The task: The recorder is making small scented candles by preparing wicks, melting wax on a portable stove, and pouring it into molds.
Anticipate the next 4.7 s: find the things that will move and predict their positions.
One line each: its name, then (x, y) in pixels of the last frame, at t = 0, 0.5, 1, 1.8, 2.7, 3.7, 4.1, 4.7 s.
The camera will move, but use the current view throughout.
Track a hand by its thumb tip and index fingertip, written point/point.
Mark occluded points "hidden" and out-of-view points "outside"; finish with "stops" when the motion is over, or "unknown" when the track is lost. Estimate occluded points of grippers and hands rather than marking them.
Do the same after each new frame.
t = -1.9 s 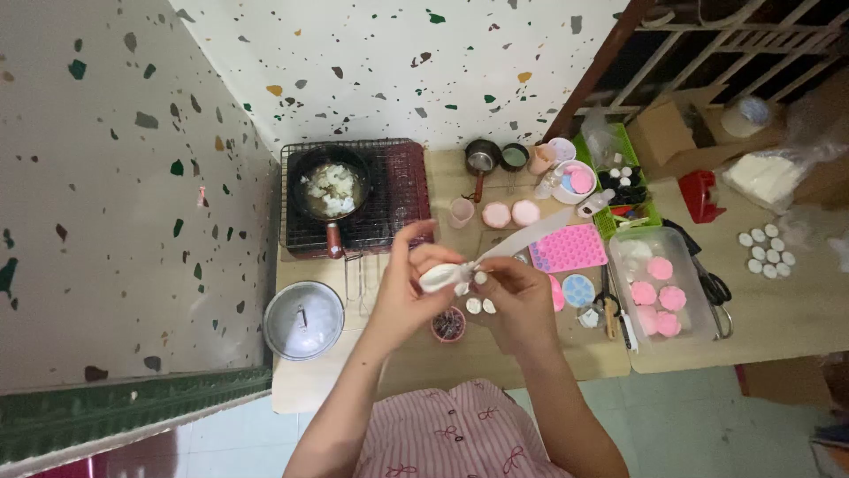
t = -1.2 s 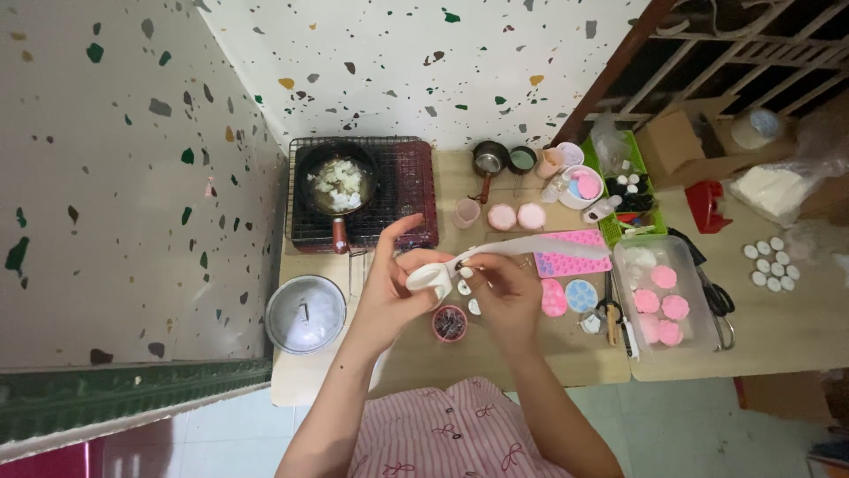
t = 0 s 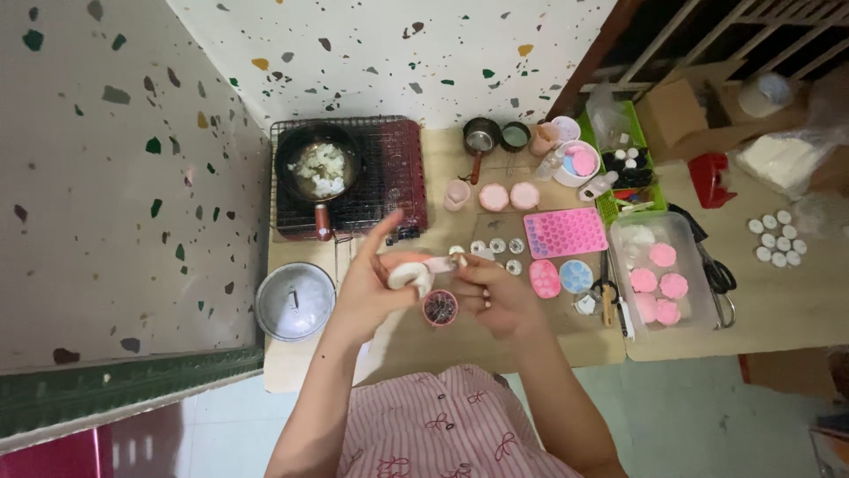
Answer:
white roll of adhesive dots: (409, 276) (349, 348) (353, 366) hidden (327, 325) (387, 271) (438, 263) (437, 271)
wick with metal tab: (455, 259) (509, 261) (497, 264) (494, 264) stops
left hand: (417, 295)/(399, 215) (361, 314)/(368, 330) (360, 338)/(368, 344) (363, 345)/(373, 345) (316, 341)/(317, 298) (383, 275)/(373, 256) (423, 255)/(429, 249) (426, 267)/(428, 249)
right hand: (464, 269)/(459, 262) (511, 268)/(513, 262) (495, 270)/(497, 263) (494, 272)/(494, 267) (485, 278)/(488, 266) (455, 301)/(446, 294) (442, 311)/(441, 301) (470, 311)/(466, 303)

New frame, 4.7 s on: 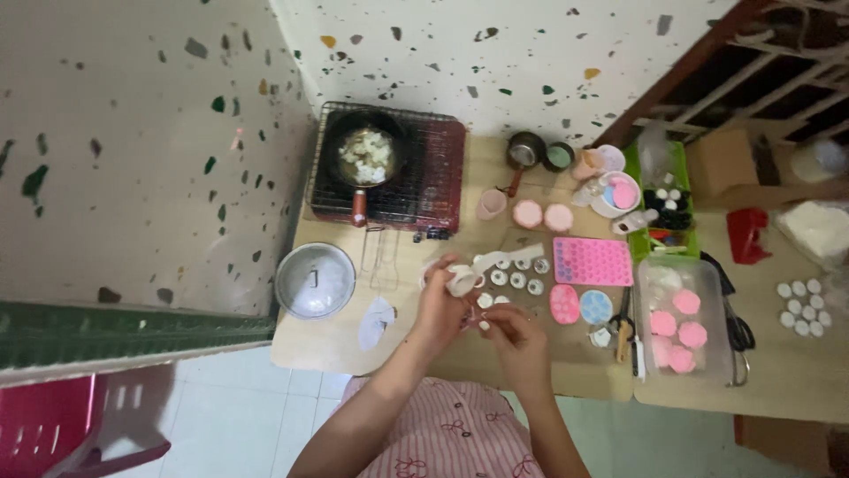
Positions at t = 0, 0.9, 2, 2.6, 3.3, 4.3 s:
white roll of adhesive dots: (460, 280) (471, 290) (458, 295) (441, 298) (441, 305) (372, 324)
wick with metal tab: (478, 320) (504, 288) (480, 287) (473, 293) (466, 296) (536, 286)
left hand: (450, 274)/(454, 257) (478, 311)/(473, 240) (465, 313)/(448, 238) (440, 317)/(428, 227) (445, 321)/(431, 239) (379, 303)/(393, 287)
right hand: (487, 326)/(485, 316) (511, 294)/(507, 290) (483, 295)/(488, 285) (479, 298)/(472, 290) (473, 300)/(476, 292) (542, 284)/(541, 280)

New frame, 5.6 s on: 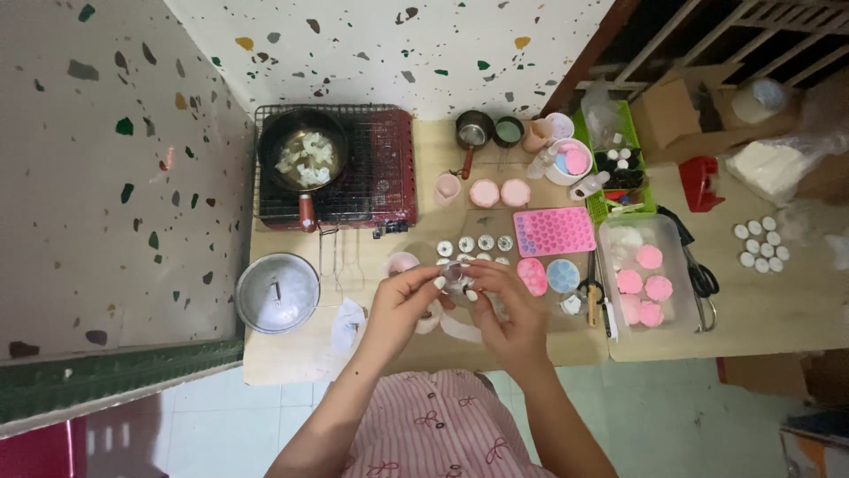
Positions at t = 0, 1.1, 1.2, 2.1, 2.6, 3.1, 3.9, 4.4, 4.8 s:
white roll of adhesive dots: (427, 319) (394, 302) (366, 290) (333, 299) (352, 298) (364, 300) (366, 285) (415, 242) (436, 238)
metal tealight cup: (454, 278) (493, 249) (484, 265) (457, 281) stops
wick with metal tab: hidden hidden hidden hidden hidden hidden (436, 305) (415, 311) (445, 297)
left hand: (436, 285)/(448, 272) (395, 268)/(405, 254) (356, 271)/(370, 259) (333, 312)/(334, 275) (356, 310)/(361, 283) (369, 310)/(375, 289) (366, 289)/(375, 275) (415, 241)/(424, 230) (439, 243)/(443, 217)
right hand: (477, 295)/(474, 283) (490, 247)/(493, 243) (484, 262)/(489, 257) (428, 309)/(428, 299) (436, 304)/(437, 298) (432, 299)/(430, 293) (438, 307)/(439, 304) (420, 309)/(420, 304) (451, 305)/(450, 294)

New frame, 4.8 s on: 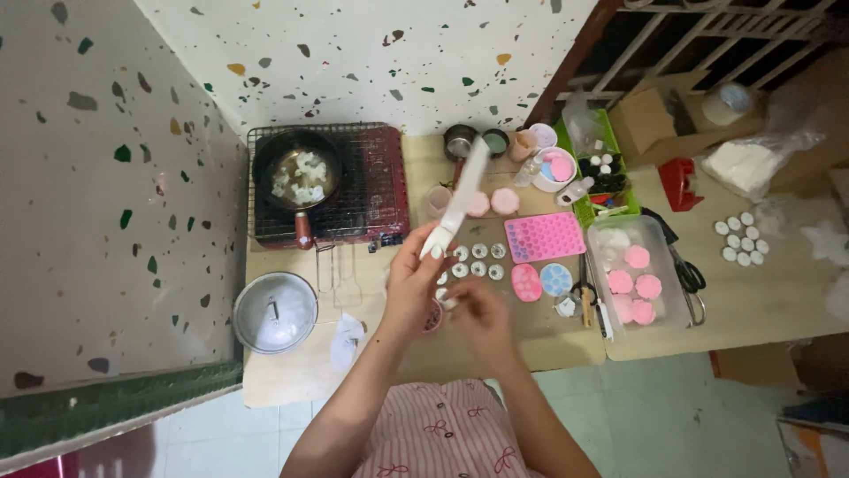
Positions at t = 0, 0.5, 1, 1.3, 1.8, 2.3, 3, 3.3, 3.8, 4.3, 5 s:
white roll of adhesive dots: (436, 244) (448, 276) (441, 280) (429, 278) (416, 285) (422, 303) (398, 298) (400, 295) (349, 334) (385, 358) (404, 328)
metal tealight cup: (440, 294) (440, 294) (440, 294) (440, 294) (440, 294) (440, 294) (440, 294) (440, 294) (440, 294) (435, 282) (422, 283)
wick with metal tab: (447, 301) (484, 264) (479, 262) (469, 266) (446, 268) (445, 295) (438, 287) (441, 288) (452, 308) (444, 301) (423, 284)
left hand: (439, 248)/(442, 223) (462, 294)/(460, 238) (451, 305)/(444, 232) (447, 295)/(430, 231) (436, 301)/(415, 237) (441, 307)/(404, 251) (408, 312)/(381, 243) (414, 305)/(384, 249) (350, 307)/(358, 302) (384, 336)/(389, 328) (409, 295)/(419, 285)
right hand: (454, 309)/(452, 299) (488, 269)/(486, 260) (484, 268)/(485, 260) (472, 271)/(471, 263) (449, 277)/(452, 266) (447, 293)/(443, 278) (448, 295)/(441, 283) (452, 293)/(450, 291) (452, 311)/(451, 307) (447, 294)/(443, 287) (435, 295)/(434, 284)

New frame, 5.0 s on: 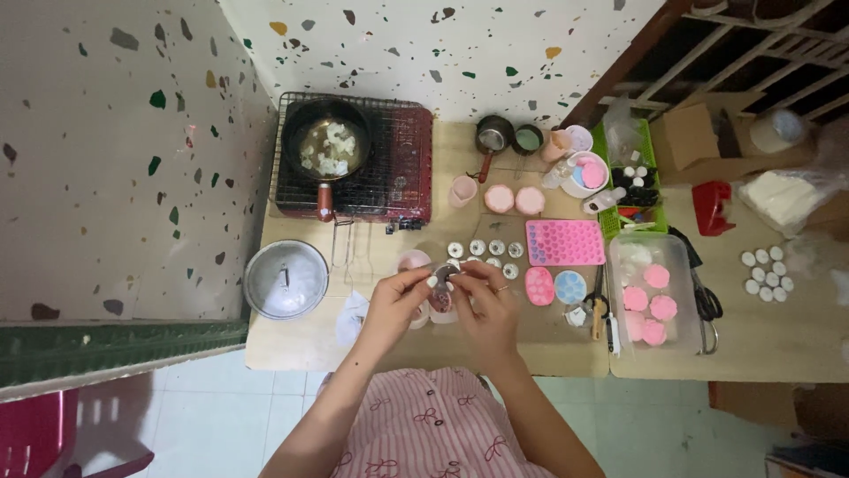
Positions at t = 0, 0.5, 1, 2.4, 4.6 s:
white roll of adhesive dots: (418, 316) (422, 317) (399, 285) (441, 349) hidden
metal tealight cup: (444, 275) (445, 276) (464, 288) (466, 278) (466, 278)
wick with metal tab: (444, 275) (444, 276) (464, 288) (466, 278) (466, 278)
left hand: (428, 284)/(438, 275) (434, 287)/(441, 279) (390, 283)/(398, 251) (445, 354)/(452, 343) (589, 137)/(596, 87)
right hand: (455, 288)/(456, 277) (449, 287)/(448, 278) (465, 287)/(467, 285) (454, 347)/(446, 334) unknown

